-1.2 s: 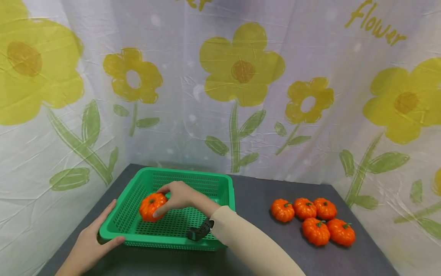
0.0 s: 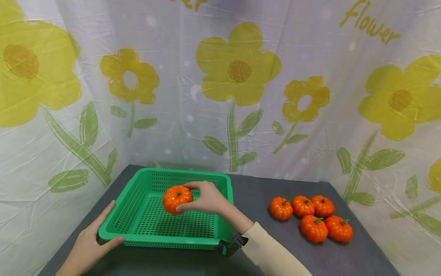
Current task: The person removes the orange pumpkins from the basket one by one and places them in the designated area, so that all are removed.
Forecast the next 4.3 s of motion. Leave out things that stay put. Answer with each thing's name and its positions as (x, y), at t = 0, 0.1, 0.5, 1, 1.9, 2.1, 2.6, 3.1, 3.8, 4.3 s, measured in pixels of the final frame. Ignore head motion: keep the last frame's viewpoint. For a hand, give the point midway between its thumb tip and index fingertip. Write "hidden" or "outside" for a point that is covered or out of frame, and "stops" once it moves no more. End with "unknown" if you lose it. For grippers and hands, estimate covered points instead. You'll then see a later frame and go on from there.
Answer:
small orange pumpkin: (177, 200) (180, 199) (190, 198) (209, 193) (237, 198) (245, 202) (262, 209) (277, 219) (285, 230) (287, 230)
right hand: (175, 197) (177, 197) (188, 196) (208, 191) (235, 197) (243, 201) (260, 207) (275, 217) (282, 227) (285, 226)

